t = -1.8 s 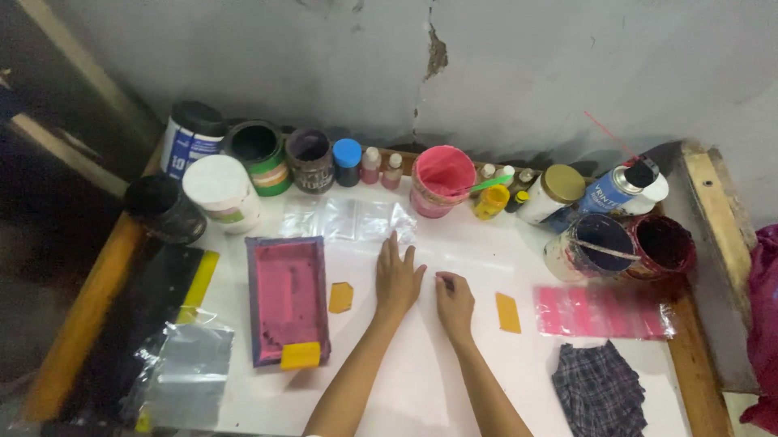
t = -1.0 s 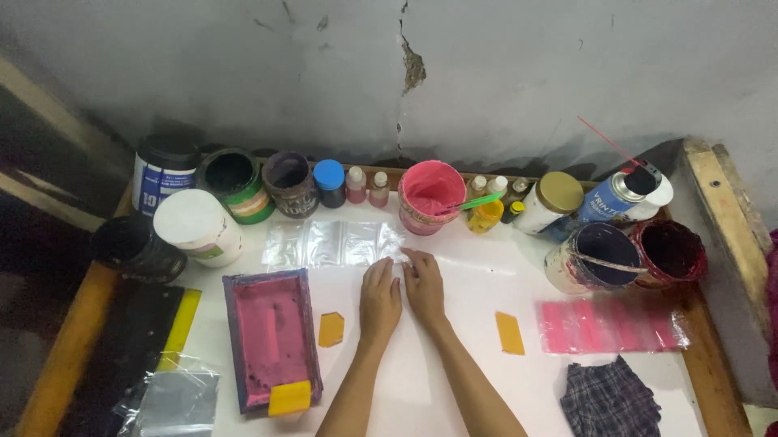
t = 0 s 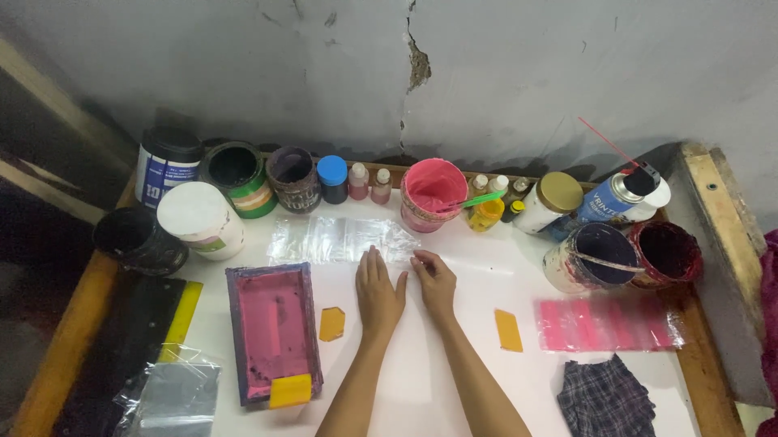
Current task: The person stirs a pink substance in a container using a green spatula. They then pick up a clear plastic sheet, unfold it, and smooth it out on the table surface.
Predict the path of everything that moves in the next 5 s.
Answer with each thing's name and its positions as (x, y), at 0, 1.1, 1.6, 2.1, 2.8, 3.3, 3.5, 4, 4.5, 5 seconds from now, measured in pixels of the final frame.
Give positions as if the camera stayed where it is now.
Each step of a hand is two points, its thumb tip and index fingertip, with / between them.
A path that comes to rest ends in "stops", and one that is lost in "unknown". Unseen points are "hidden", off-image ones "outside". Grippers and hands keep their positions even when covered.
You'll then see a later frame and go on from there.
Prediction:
clear plastic sheet: (349, 240) (401, 273) (437, 305) (449, 310) (455, 325) (452, 325) (452, 325) (454, 325) (458, 327) (457, 334)
left hand: (405, 271)/(379, 253) (390, 268)/(348, 247) (386, 268)/(396, 265) (360, 248)/(362, 238) (383, 253)/(376, 243) (388, 261)/(389, 265) (369, 236)/(372, 235) (390, 249)/(386, 228) (445, 364)/(438, 312) (450, 387)/(446, 335)
right hand: (414, 260)/(416, 251) (465, 308)/(461, 299) (499, 346)/(496, 334) (521, 365)/(517, 354) (529, 368)/(527, 361) (526, 368)/(522, 359) (524, 368)/(520, 359) (522, 369)/(518, 359) (516, 365)/(517, 353) (511, 364)/(517, 360)

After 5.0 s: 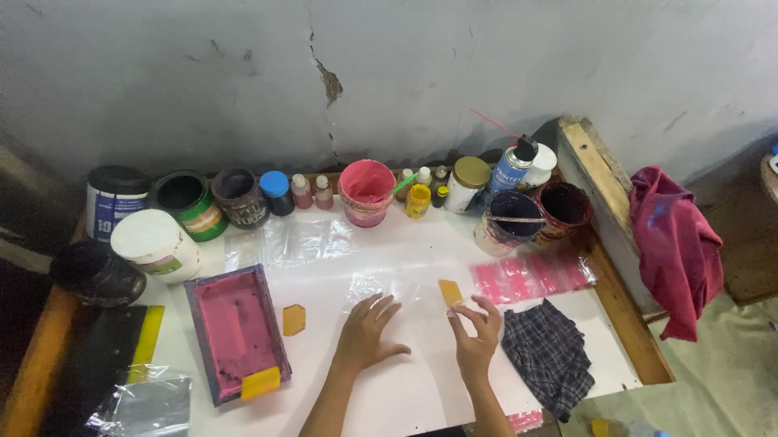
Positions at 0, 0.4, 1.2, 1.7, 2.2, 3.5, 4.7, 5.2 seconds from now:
clear plastic sheet: (404, 299) (412, 292) (396, 292) (390, 293) stops
left hand: (409, 351)/(398, 306) (367, 309)/(367, 305) (338, 300)/(331, 282) (330, 304)/(331, 286) (324, 313)/(326, 286) (368, 305)/(355, 283) stops
right hand: (451, 313)/(454, 308) (464, 292)/(465, 288) (451, 279)/(454, 271) (443, 281)/(450, 273) (444, 281)/(450, 272) (407, 305)/(404, 281) (428, 293)/(439, 273) (412, 288)/(419, 267)

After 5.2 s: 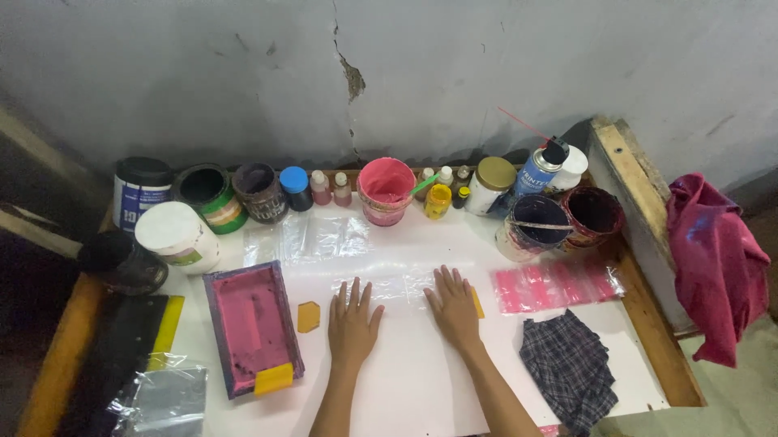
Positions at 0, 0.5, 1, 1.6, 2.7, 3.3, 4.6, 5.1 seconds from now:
left hand: (381, 307)/(368, 283) (431, 306)/(425, 286) (390, 304)/(375, 284) (409, 302)/(396, 281) (407, 314)/(391, 288) (442, 317)/(435, 290) (459, 319)/(455, 294) (401, 303)/(385, 283)
right hand: (427, 292)/(436, 270) (435, 295)/(444, 281) (447, 300)/(453, 285) (448, 302)/(449, 286) (454, 306)/(451, 285) (455, 311)/(452, 285) (477, 301)/(477, 284) (433, 306)/(438, 287)

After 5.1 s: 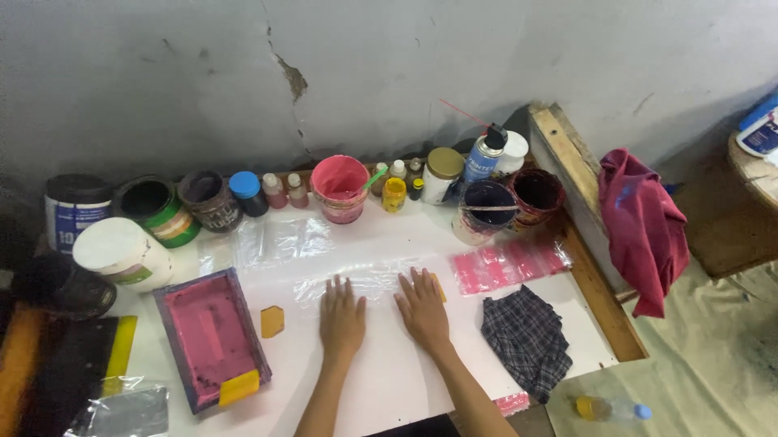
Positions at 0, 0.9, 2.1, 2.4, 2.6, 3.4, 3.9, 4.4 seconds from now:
left hand: (364, 297)/(348, 280) (404, 285)/(395, 269) (335, 308)/(318, 282) (360, 300)/(362, 278) (346, 297)/(339, 277) (339, 295)/(314, 276) stops
right hand: (396, 296)/(400, 277) (411, 288)/(414, 276) (409, 291)/(412, 270) (365, 296)/(361, 277) (377, 290)/(375, 268) (401, 280)/(415, 256) stops

